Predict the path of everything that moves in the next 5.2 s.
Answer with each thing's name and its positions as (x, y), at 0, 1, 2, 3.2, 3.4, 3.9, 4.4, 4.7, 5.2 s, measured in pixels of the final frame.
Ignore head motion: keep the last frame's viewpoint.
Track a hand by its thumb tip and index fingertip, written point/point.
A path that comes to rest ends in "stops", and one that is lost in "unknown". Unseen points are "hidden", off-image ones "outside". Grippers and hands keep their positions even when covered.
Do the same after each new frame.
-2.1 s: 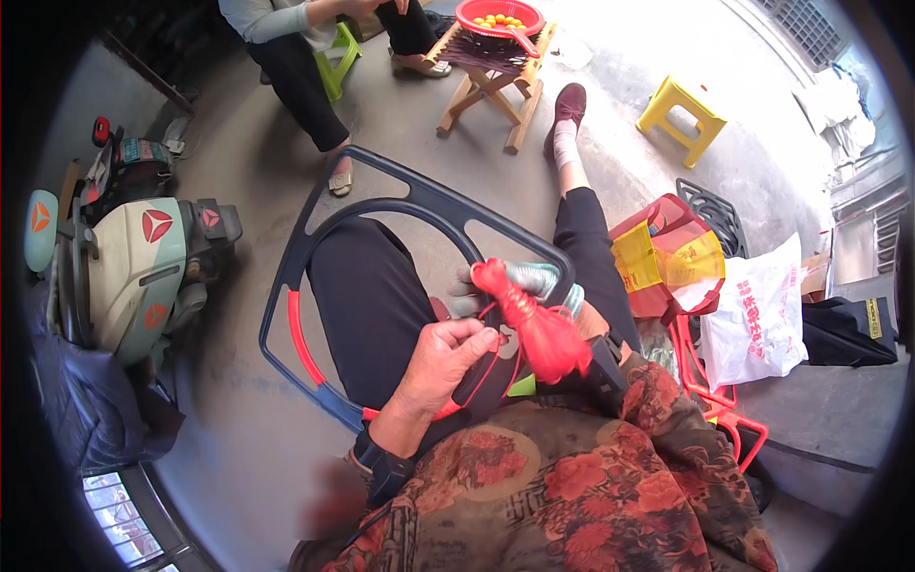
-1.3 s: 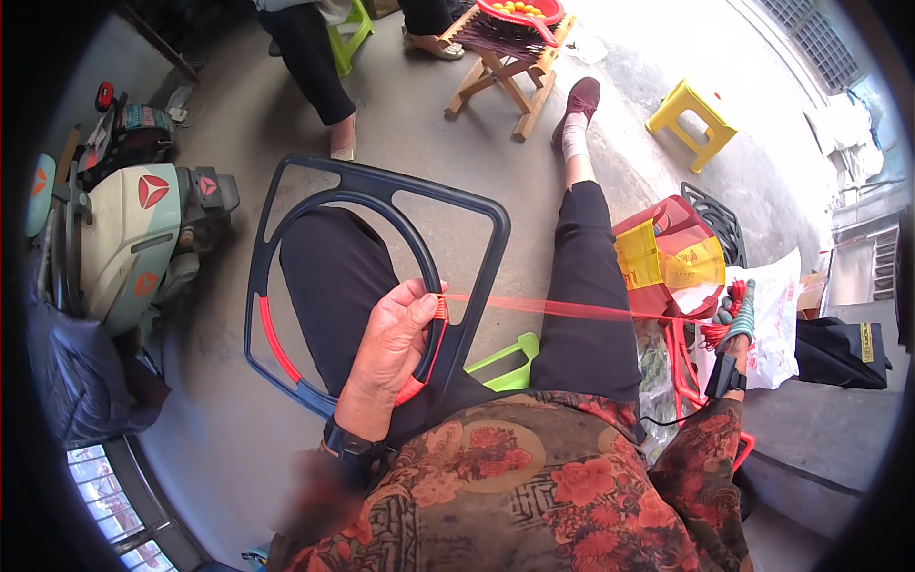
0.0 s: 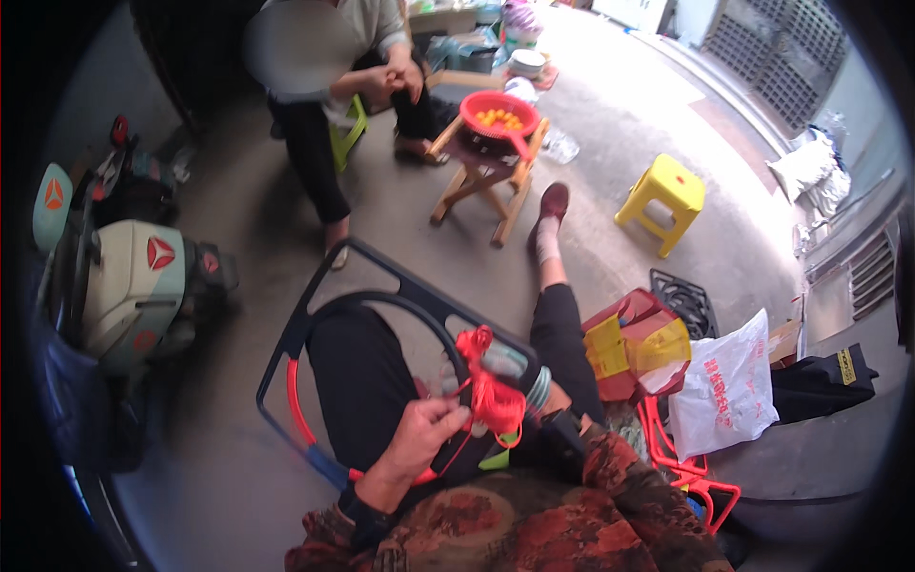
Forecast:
dark plastic frame with inner ring: (409, 297) (398, 308) (397, 306) (419, 307) (416, 306) (405, 308) (376, 311) (373, 311) (386, 309)
bundle of red cord: (490, 389) (577, 337) (567, 366) (439, 390) (466, 389) (471, 390) (650, 355) (710, 376) (569, 344)
left hand: (467, 412)/(469, 423) (444, 401)/(450, 403) (448, 400)/(462, 404) (465, 412)/(470, 398) (461, 414)/(465, 400) (455, 404)/(463, 402) (436, 393)/(443, 400) (429, 389)/(439, 391) (441, 396)/(457, 398)
right hand: (489, 356)/(460, 337) (592, 333)/(594, 321) (598, 315)/(575, 317) (450, 334)/(426, 342) (473, 348)/(420, 344) (509, 338)/(484, 336) (676, 327)/(657, 323) (719, 349)/(711, 351) (592, 337)/(590, 325)

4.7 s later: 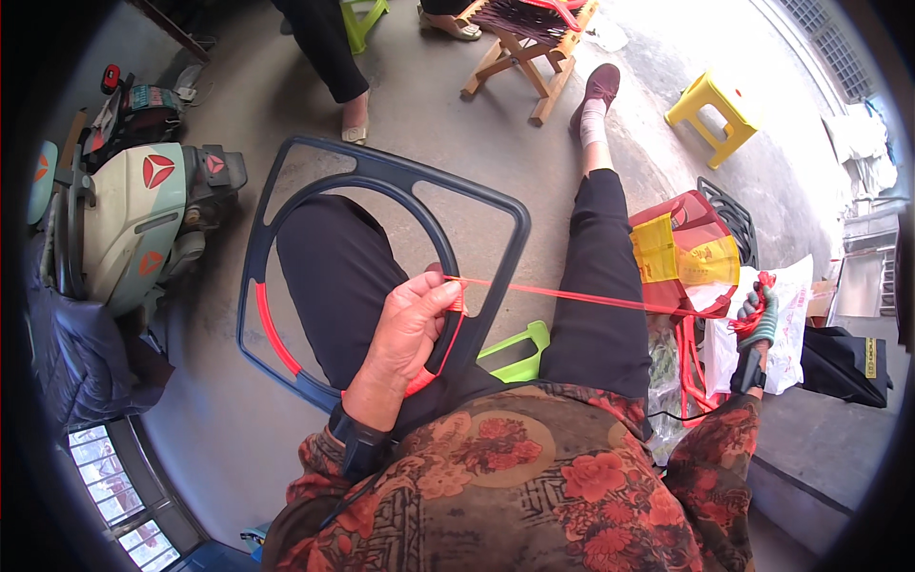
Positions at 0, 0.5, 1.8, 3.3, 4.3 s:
dark plastic frame with inner ring: (382, 182) (397, 177) (387, 180) (447, 178) (426, 188)
bundle of red cord: (752, 310) (619, 238) (691, 276) (533, 299) (667, 263)
left hand: (449, 278)/(462, 281) (464, 287)/(484, 291) (451, 275)/(463, 286) (494, 298)/(506, 311) (475, 297)/(474, 312)
right hand: (766, 283)/(758, 283) (646, 235)/(643, 220) (726, 241)/(709, 235) (564, 209)/(526, 218) (678, 253)/(677, 246)

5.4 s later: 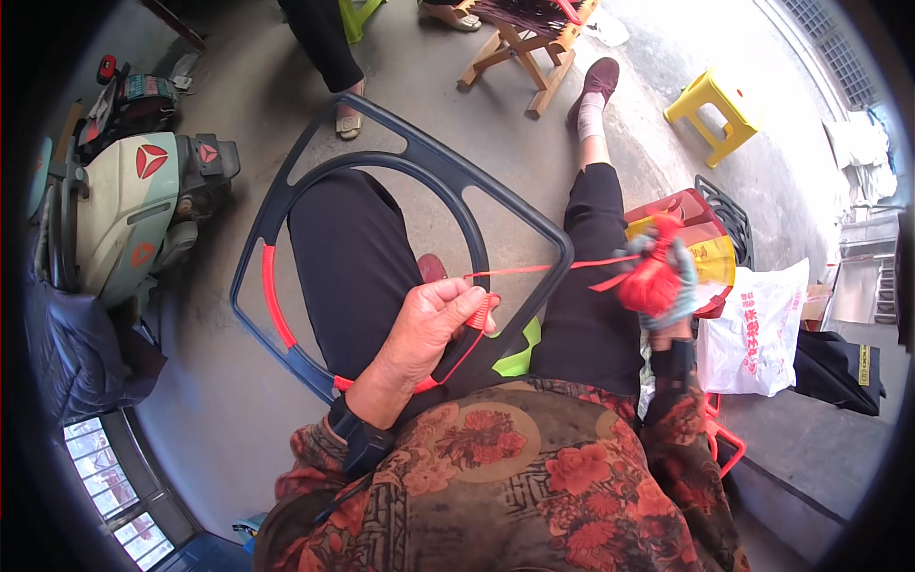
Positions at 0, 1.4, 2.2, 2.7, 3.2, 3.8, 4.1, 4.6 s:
dark plastic frame with inner ring: (426, 172) (463, 192) (396, 179) (392, 175) (477, 197) (431, 183) (408, 184) (387, 184)
bundle of red cord: (652, 276) (515, 288) (692, 269) (728, 302) (480, 256) (520, 305) (665, 271) (723, 317)
left hand: (477, 290)/(489, 304) (501, 323)/(512, 322) (451, 287)/(465, 297) (438, 276)/(462, 280) (502, 319)/(512, 327) (483, 309)/(497, 317) (458, 297)/(475, 303) (441, 285)/(454, 289)
right hand: (679, 240)/(653, 232) (527, 235)/(458, 254) (725, 241)/(706, 229) (755, 271)/(744, 274) (534, 227)/(529, 217) (534, 253)/(502, 243) (703, 233)/(684, 230) (745, 284)/(733, 287)

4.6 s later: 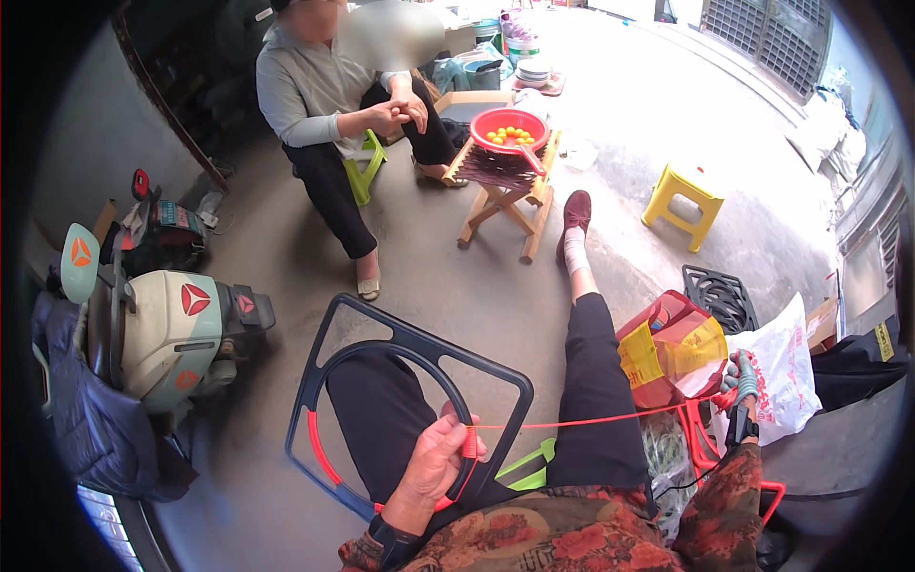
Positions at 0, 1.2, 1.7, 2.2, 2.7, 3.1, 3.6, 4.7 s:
dark plastic frame with inner ring: (410, 352) (452, 347) (417, 349) (436, 348) (489, 351) (454, 348) (415, 350) (475, 353)
bundle of red cord: (731, 386) (531, 415) (733, 378) (625, 354) (539, 440) (559, 396) (740, 381) (533, 439)
left hand: (459, 424)/(470, 425) (497, 430)/(509, 437) (466, 421)/(479, 428) (482, 428)/(495, 436) (519, 442)/(529, 431) (495, 430)/(507, 439) (461, 418)/(479, 415) (512, 446)/(520, 445)
right hand: (743, 348)/(733, 356) (545, 376)/(523, 375) (753, 336)/(740, 340) (634, 342)/(633, 335) (537, 388)/(482, 386) (588, 371)/(573, 373) (753, 344)/(741, 347) (515, 406)/(473, 401)

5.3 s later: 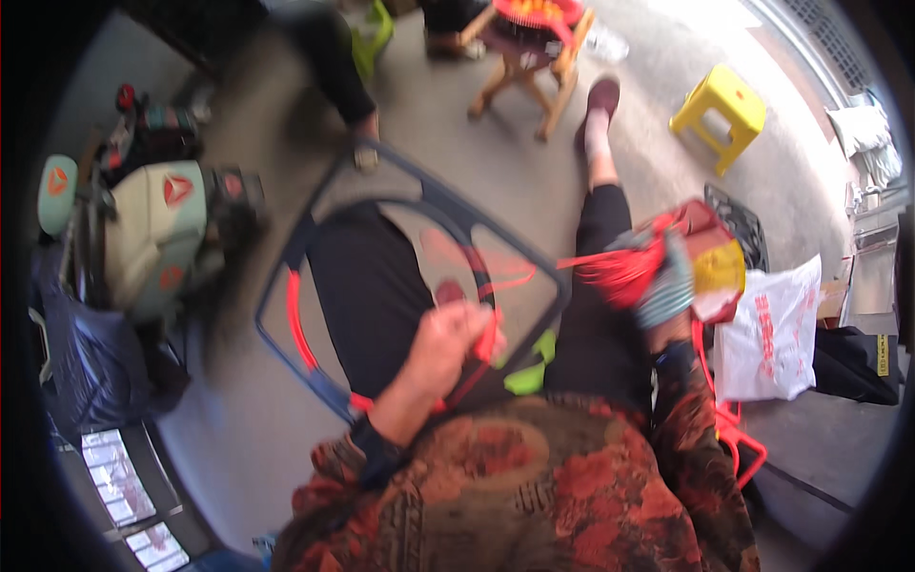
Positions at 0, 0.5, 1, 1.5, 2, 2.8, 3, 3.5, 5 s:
dark plastic frame with inner ring: (443, 212) (420, 211) (485, 221) (491, 220) (445, 214) (502, 222) (500, 220) (456, 213) (501, 226)
bundle of red cord: (631, 267) (751, 321) (513, 264) (553, 345) (709, 309) (469, 299) (543, 355) (579, 280) (475, 298)
left hand: (481, 312)/(495, 325) (464, 300)/(480, 305) (512, 330)/(521, 340) (516, 335)/(527, 337) (485, 311)/(496, 321) (520, 331)/(530, 339) (511, 321)/(526, 314) (493, 315)/(506, 325) (518, 337)/(532, 352)
right hand: (669, 236)/(658, 235) (764, 286)/(752, 288) (553, 236)/(549, 225) (530, 313)/(480, 274) (738, 270)/(723, 272) (533, 248)/(518, 246) (528, 277)/(481, 269) (628, 244)/(606, 248) (526, 261)/(507, 261)

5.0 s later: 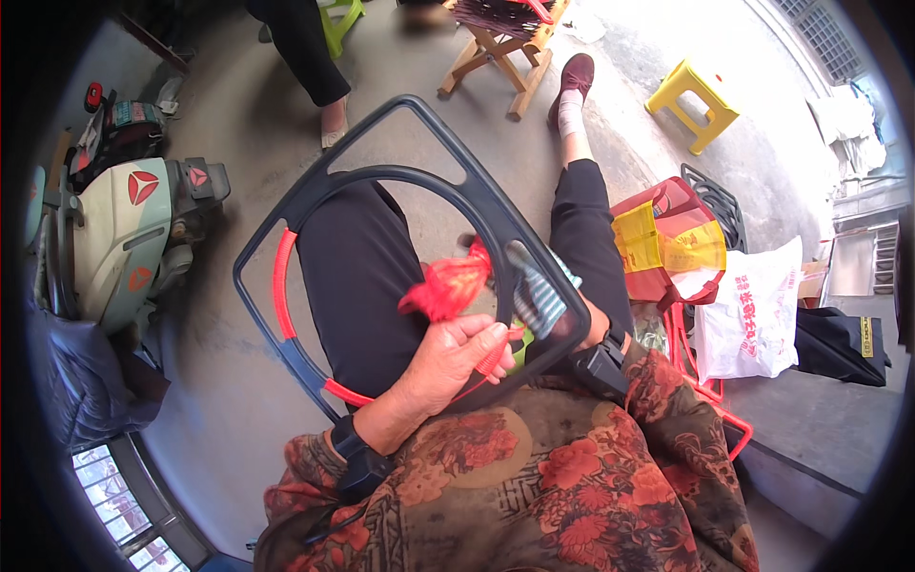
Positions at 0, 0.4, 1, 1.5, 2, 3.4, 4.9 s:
dark plastic frame with inner ring: (476, 206) (469, 204) (411, 197) (388, 203) (482, 215) (406, 206) (436, 215)
bundle of red cord: (450, 283) (533, 331) (671, 283) (715, 286) (445, 289) (717, 300) (670, 293)
left hand: (499, 324)/(513, 338) (497, 317)/(508, 334) (456, 298)/(470, 306) (435, 296)/(449, 299) (498, 333)/(513, 337) (444, 307)/(461, 310) (466, 317)/(479, 323)
right hand: (503, 242)/(482, 243) (541, 295)/(471, 252) (704, 236)/(687, 231) (744, 251)/(731, 248) (505, 236)/(483, 232) (741, 268)/(730, 267) (704, 260)/(683, 254)

